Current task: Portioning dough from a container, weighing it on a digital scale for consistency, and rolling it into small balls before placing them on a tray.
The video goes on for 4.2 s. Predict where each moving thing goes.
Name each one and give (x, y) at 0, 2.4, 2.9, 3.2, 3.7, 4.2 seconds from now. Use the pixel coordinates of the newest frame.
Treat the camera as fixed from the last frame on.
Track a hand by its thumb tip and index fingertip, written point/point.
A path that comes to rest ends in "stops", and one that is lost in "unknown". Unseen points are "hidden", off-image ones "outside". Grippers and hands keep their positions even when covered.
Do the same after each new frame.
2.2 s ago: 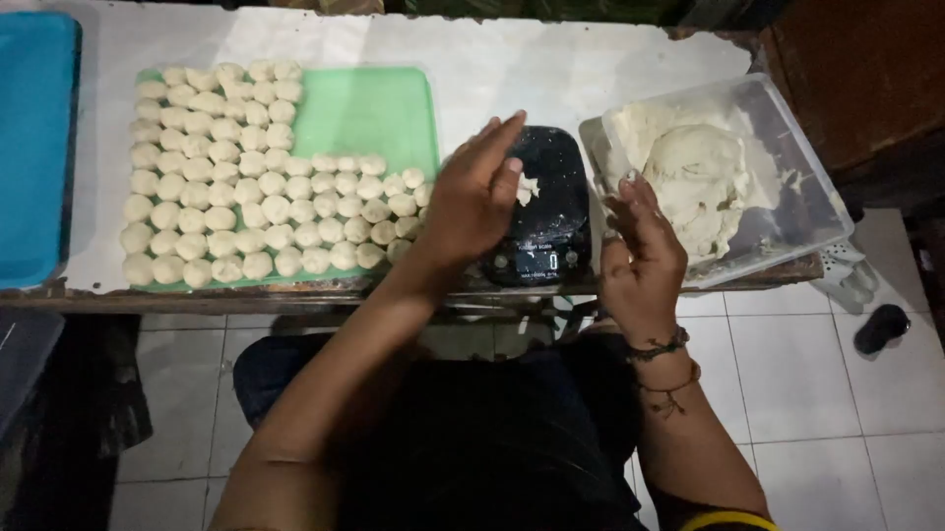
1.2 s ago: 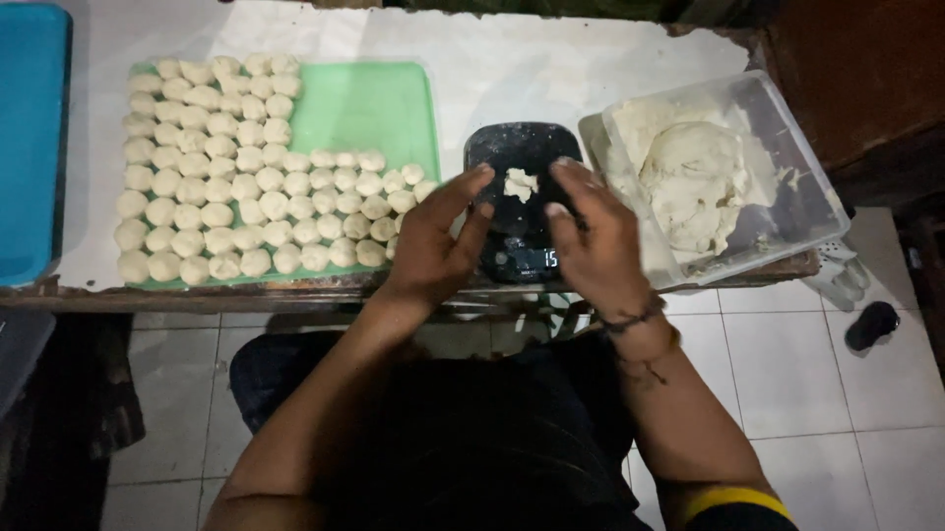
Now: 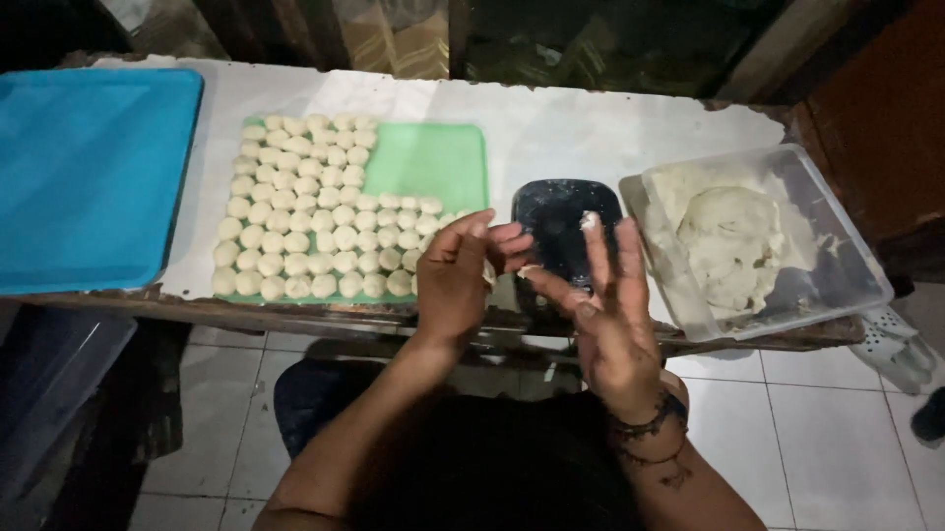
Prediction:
small dough portion: (489, 273) hidden hidden hidden hidden (466, 210)
left hand: (479, 224)/(496, 214) (561, 299)/(513, 254) (501, 308)/(475, 224) (472, 285)/(458, 222) (487, 353)/(481, 243) (350, 288)/(331, 199)
right hand: (585, 302)/(627, 227) (541, 313)/(508, 293) (517, 313)/(484, 309) (516, 307)/(483, 307) (472, 301)/(485, 277) (467, 223)/(462, 196)

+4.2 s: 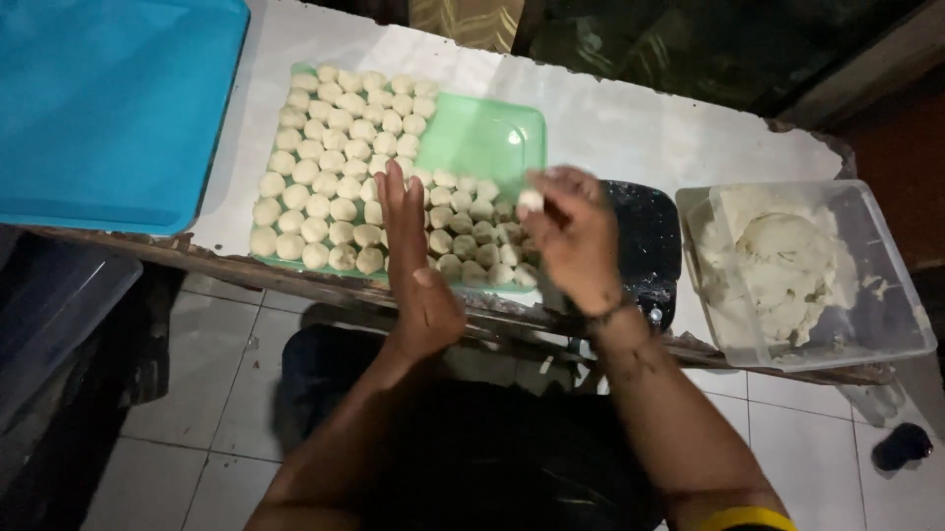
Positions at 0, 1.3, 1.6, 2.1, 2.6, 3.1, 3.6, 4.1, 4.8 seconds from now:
small dough portion: (530, 201) (514, 189) stops
left hand: (426, 273)/(412, 173) (682, 385)/(709, 362) (746, 389)/(776, 359) (758, 357)/(796, 349) (772, 353)/(803, 350) (778, 352)/(791, 349) (727, 369)/(785, 349) (727, 364)/(778, 351) (749, 365)/(798, 355)
right hand: (526, 214)/(526, 185) (821, 310)/(811, 260) (770, 297)/(774, 271) (854, 279)/(854, 252) (773, 276)/(796, 265) (812, 309)/(798, 294) (883, 258)/(857, 286) (805, 307)/(812, 301) (855, 290)/(829, 267)

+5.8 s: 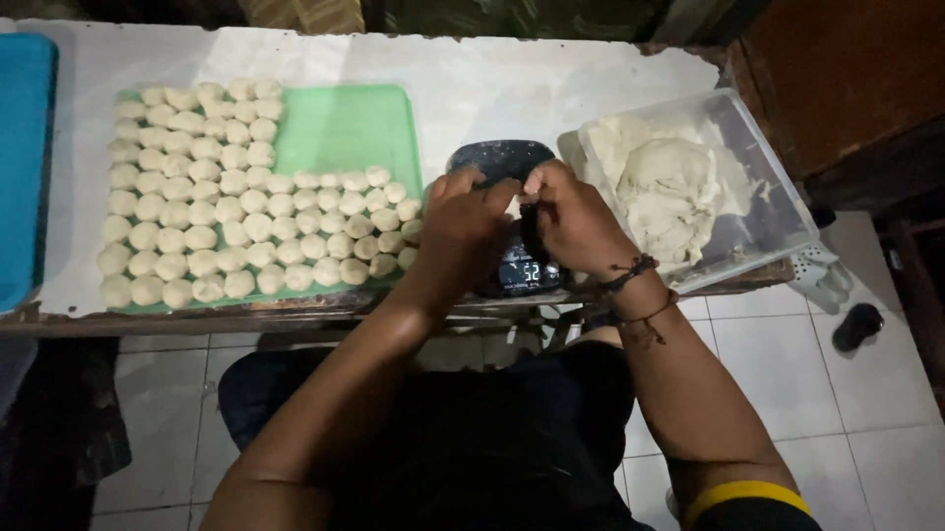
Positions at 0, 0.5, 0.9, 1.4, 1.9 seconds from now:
left hand: (512, 219)/(517, 192) (527, 218)/(519, 191) (523, 213)/(515, 205) (505, 215)/(517, 208) (491, 204)/(502, 183)
right hand: (539, 211)/(526, 189) (515, 220)/(524, 182) (521, 216)/(535, 188) (693, 180)/(683, 154) (693, 181)/(680, 181)

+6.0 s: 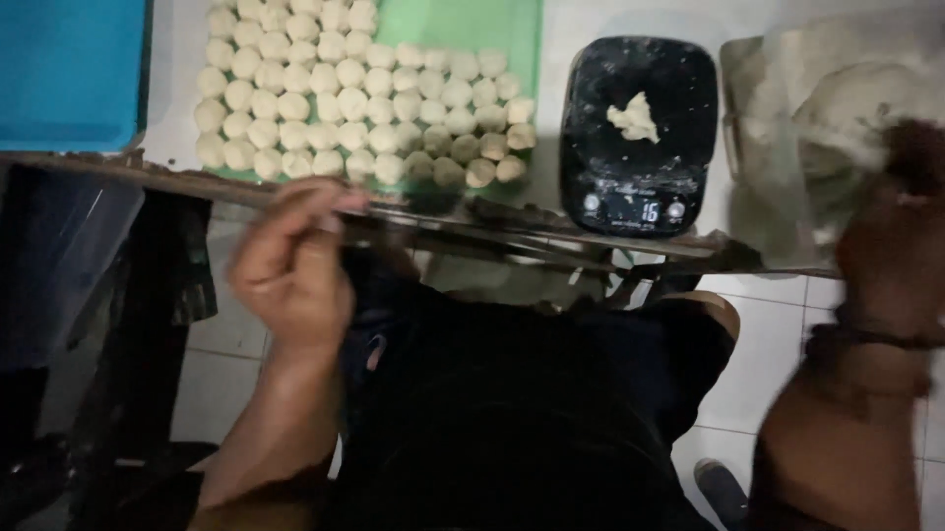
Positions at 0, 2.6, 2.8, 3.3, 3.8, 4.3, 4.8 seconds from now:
small dough portion: (633, 119) hidden (593, 282) hidden hidden hidden (556, 64)
left hand: (328, 213)/(335, 192) (663, 351)/(676, 253) (641, 293)/(633, 187) (577, 309)/(595, 169) (611, 343)/(621, 206) (481, 242)/(452, 110) (416, 221)/(401, 97)
right hand: (889, 188)/(898, 132) (718, 262)/(646, 152) (670, 229)/(578, 183) (636, 224)/(553, 206) (639, 205)/(568, 174) (502, 256)/(472, 239) (558, 69)/(570, 45)

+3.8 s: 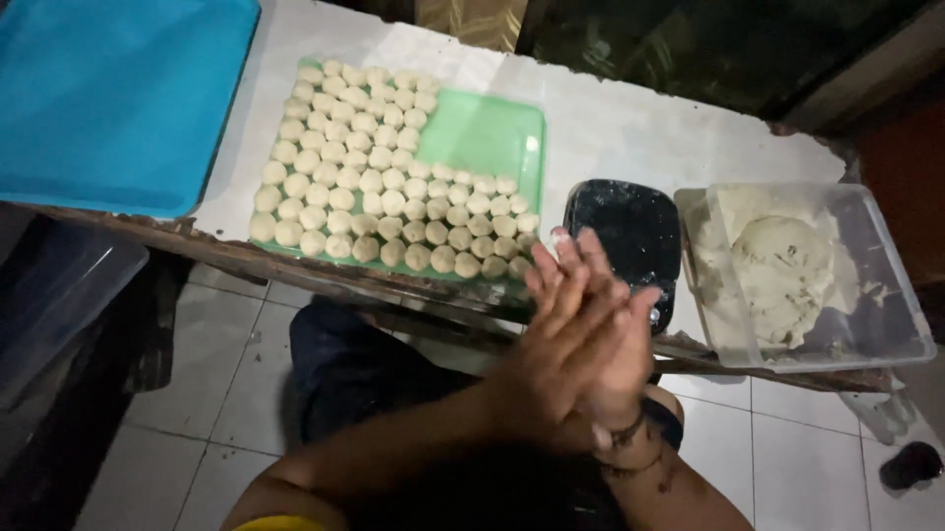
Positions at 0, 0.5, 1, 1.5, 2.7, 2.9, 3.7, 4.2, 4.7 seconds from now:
small dough portion: hidden hidden (556, 192) (536, 191) stops
left hand: (613, 416)/(618, 305) (510, 325)/(495, 223) (458, 304)/(454, 209) (451, 307)/(457, 223) (485, 306)/(485, 253) (545, 323)/(550, 284) (762, 371)/(773, 348) (763, 368)/(770, 349) (743, 357)/(744, 347)
right hand: (622, 305)/(566, 276) (505, 340)/(479, 323) (554, 195)/(564, 179) (553, 194)/(544, 162) (638, 205)/(642, 194) (810, 250)/(816, 230) (788, 311)/(790, 295) (789, 284)/(799, 284) (830, 316)/(811, 315)

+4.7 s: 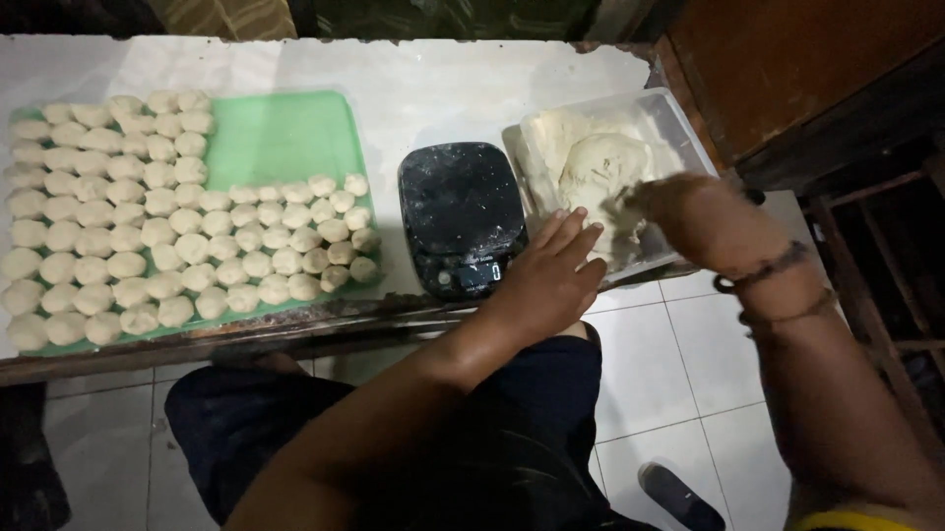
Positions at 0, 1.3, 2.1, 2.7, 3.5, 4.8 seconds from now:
small dough portion: hidden (494, 190) (458, 200) stops
left hand: (602, 277)/(600, 266) (599, 306)/(599, 292) (502, 378)/(514, 371) (504, 387)/(513, 371) (501, 388)/(503, 384) (494, 386)/(511, 373)
right hand: (662, 212)/(649, 216) (503, 181)/(492, 169) (476, 184)/(463, 185) (499, 131)/(499, 130) (504, 140)/(502, 131) (471, 206)/(470, 200)

